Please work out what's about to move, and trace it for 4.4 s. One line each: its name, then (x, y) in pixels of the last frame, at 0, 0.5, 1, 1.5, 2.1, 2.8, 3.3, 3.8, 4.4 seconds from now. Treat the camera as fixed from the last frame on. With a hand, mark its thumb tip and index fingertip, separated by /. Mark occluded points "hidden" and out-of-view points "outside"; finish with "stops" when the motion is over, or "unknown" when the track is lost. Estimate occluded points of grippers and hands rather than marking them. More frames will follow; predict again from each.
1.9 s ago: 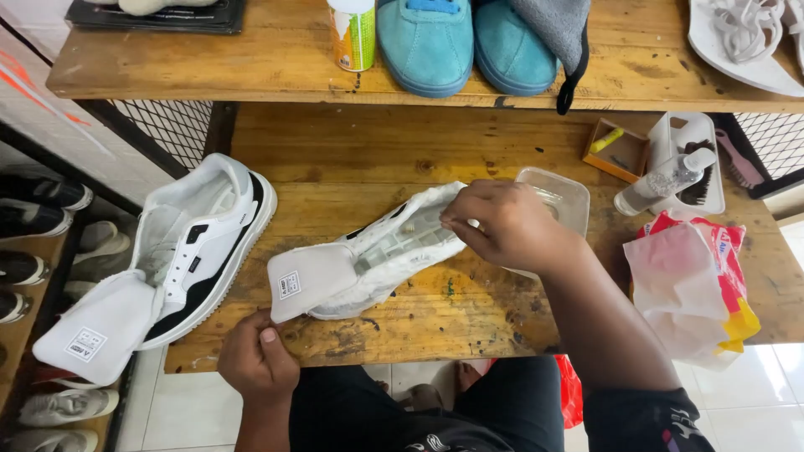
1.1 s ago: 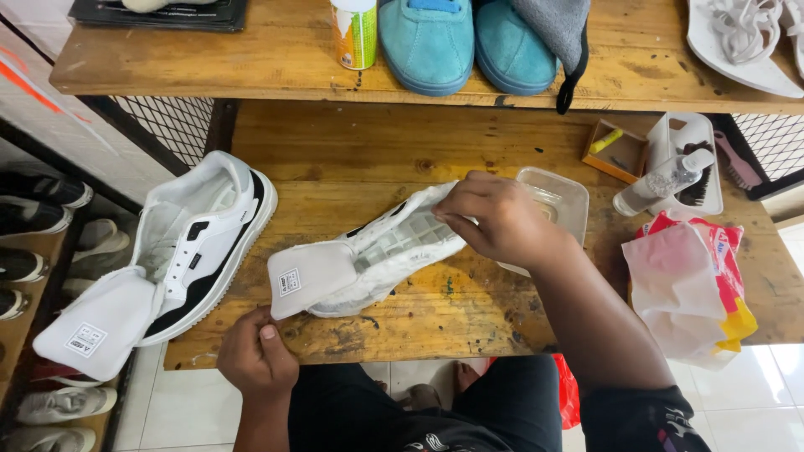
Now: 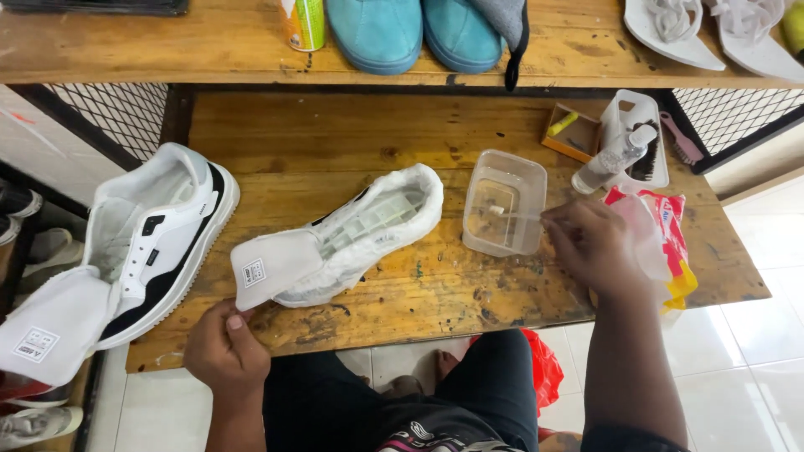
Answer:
clear-handled toothbrush: (530, 217) (535, 208) (416, 210) (402, 201) (385, 203) (405, 193) (407, 183) (406, 195) (394, 203)
right hand: (551, 223)/(549, 221) (562, 218)/(560, 222) (429, 216)/(428, 214) (401, 199)/(403, 197) (389, 204)/(385, 200) (408, 192)/(410, 190) (419, 177)/(422, 176) (419, 190)/(419, 188) (403, 202)/(393, 200)

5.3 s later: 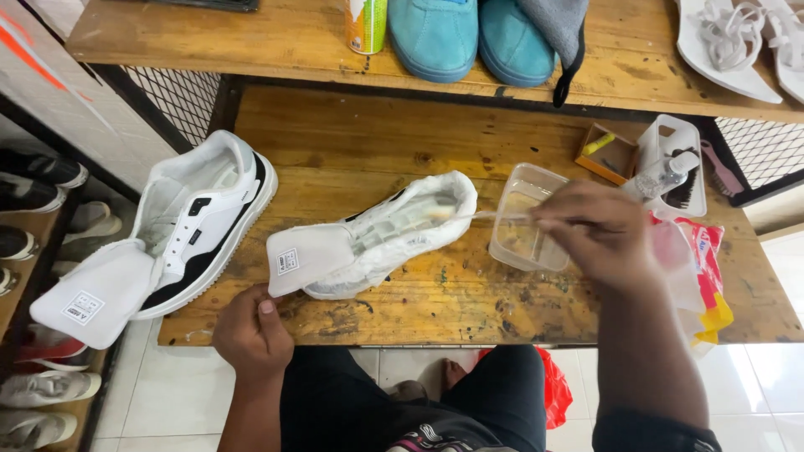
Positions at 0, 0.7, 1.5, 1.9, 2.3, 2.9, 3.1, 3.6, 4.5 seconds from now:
clear-handled toothbrush: (502, 216) (568, 229) (530, 224) (421, 226) (413, 229) (408, 234) (407, 235) (408, 230) (430, 225)
right hand: (539, 228)/(536, 221) (594, 238)/(585, 238) (562, 247)/(560, 244) (434, 218)/(431, 223) (427, 224)/(422, 229) (420, 233)/(415, 235) (419, 233)/(414, 237) (417, 228)/(412, 231) (444, 219)/(438, 218)

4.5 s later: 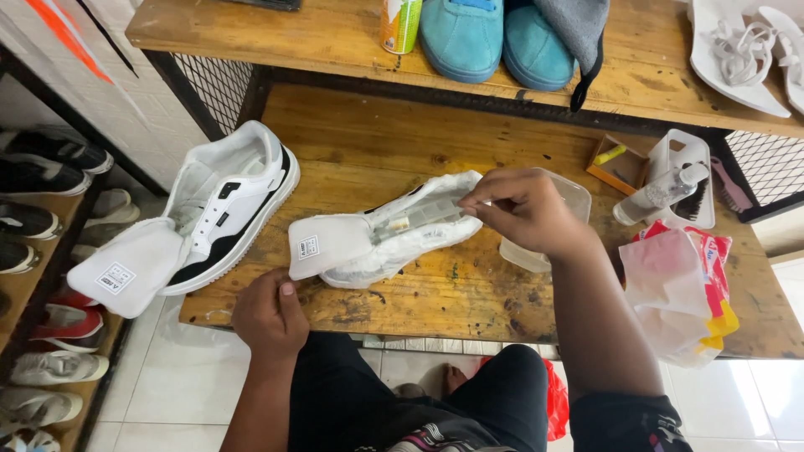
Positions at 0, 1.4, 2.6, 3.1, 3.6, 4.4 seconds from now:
clear-handled toothbrush: (450, 212) (520, 202) (565, 257) (572, 247) (582, 238) (470, 212)
right hand: (463, 208)/(458, 206) (545, 210)/(550, 205) (583, 273)/(583, 270) (598, 263)/(601, 260) (597, 257)/(603, 252) (488, 217)/(485, 212)

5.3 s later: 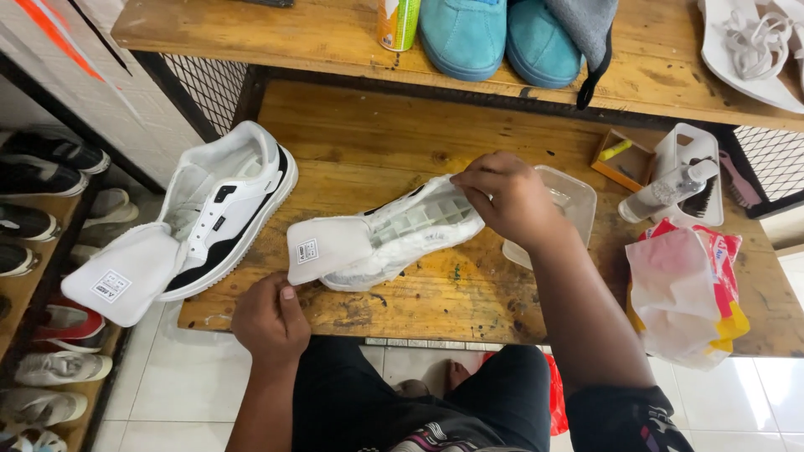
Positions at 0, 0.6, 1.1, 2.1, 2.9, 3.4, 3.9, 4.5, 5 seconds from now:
clear-handled toothbrush: (450, 188) (457, 197) (467, 182) (483, 179) (473, 194) (462, 196) (455, 196) (609, 221) (603, 262)
right hand: (462, 182)/(454, 183) (465, 196)/(456, 193) (479, 177)/(470, 174) (496, 181)/(489, 182) (477, 196)/(475, 196) (462, 200)/(462, 195) (462, 194)/(457, 193) (632, 247)/(634, 247) (610, 287)/(610, 278)

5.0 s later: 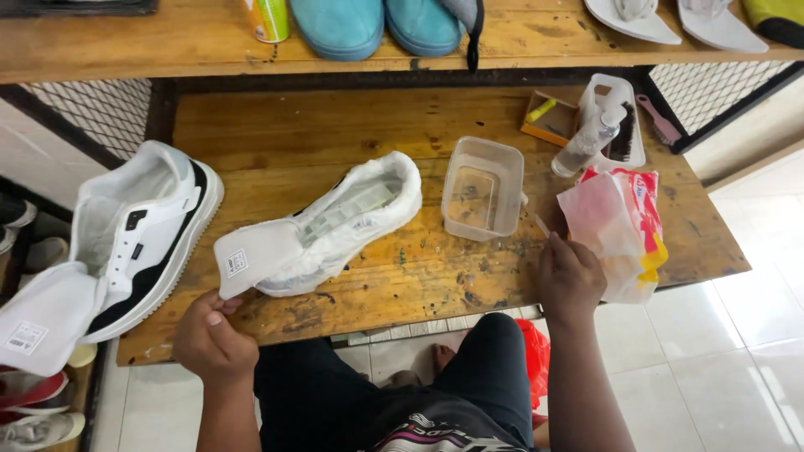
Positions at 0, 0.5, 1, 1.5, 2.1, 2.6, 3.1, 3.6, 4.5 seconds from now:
clear-handled toothbrush: (538, 221) (527, 232) (531, 240) stops
white tissue sheet: (601, 221) (601, 221) (601, 221) (601, 221) (641, 225) (566, 287) (476, 370) (454, 375) (426, 366)
left hand: (209, 313)/(230, 298) (212, 310)/(231, 301) (212, 308)/(231, 302) (213, 306)/(224, 299) (211, 296)/(220, 293) (277, 345)/(288, 335) (439, 369)/(436, 317) (419, 352)/(431, 344) (404, 358)/(409, 357)
right hand: (555, 243)/(553, 236) (529, 255)/(528, 245) (549, 255)/(553, 245) (615, 239)/(649, 228) (666, 238)/(662, 237) (623, 313)/(610, 309) (514, 366)/(507, 359) (487, 361)/(477, 357) (449, 361)/(447, 352)

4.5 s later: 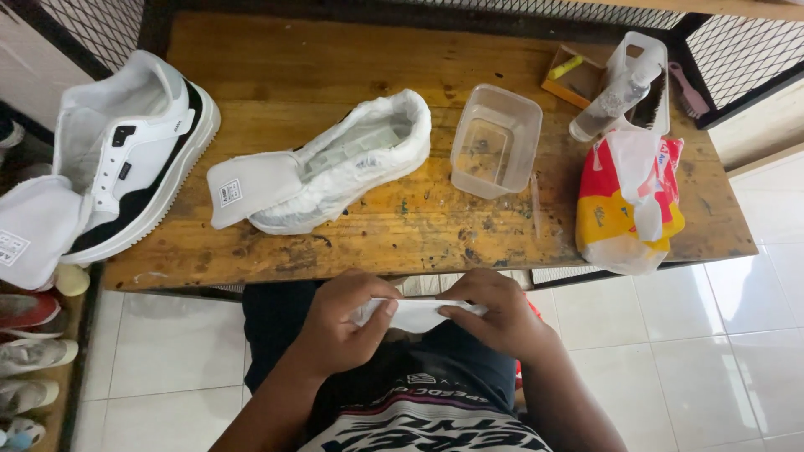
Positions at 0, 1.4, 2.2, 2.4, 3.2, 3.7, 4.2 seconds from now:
white tissue sheet: (417, 314) (406, 299) (396, 325) (391, 320) (413, 288) (455, 322) (436, 320)
left hand: (395, 303)/(400, 303) (388, 296)/(396, 299) (367, 294)/(378, 296) (352, 287)/(365, 286) (349, 270)/(361, 274) (411, 321)/(418, 272) (433, 320)/(430, 314)
right hand: (441, 311)/(439, 302) (448, 308)/(448, 272) (444, 315)/(441, 308) (448, 314)/(448, 308) (472, 278)/(473, 269) (437, 312)/(438, 287) (429, 326)/(429, 290)

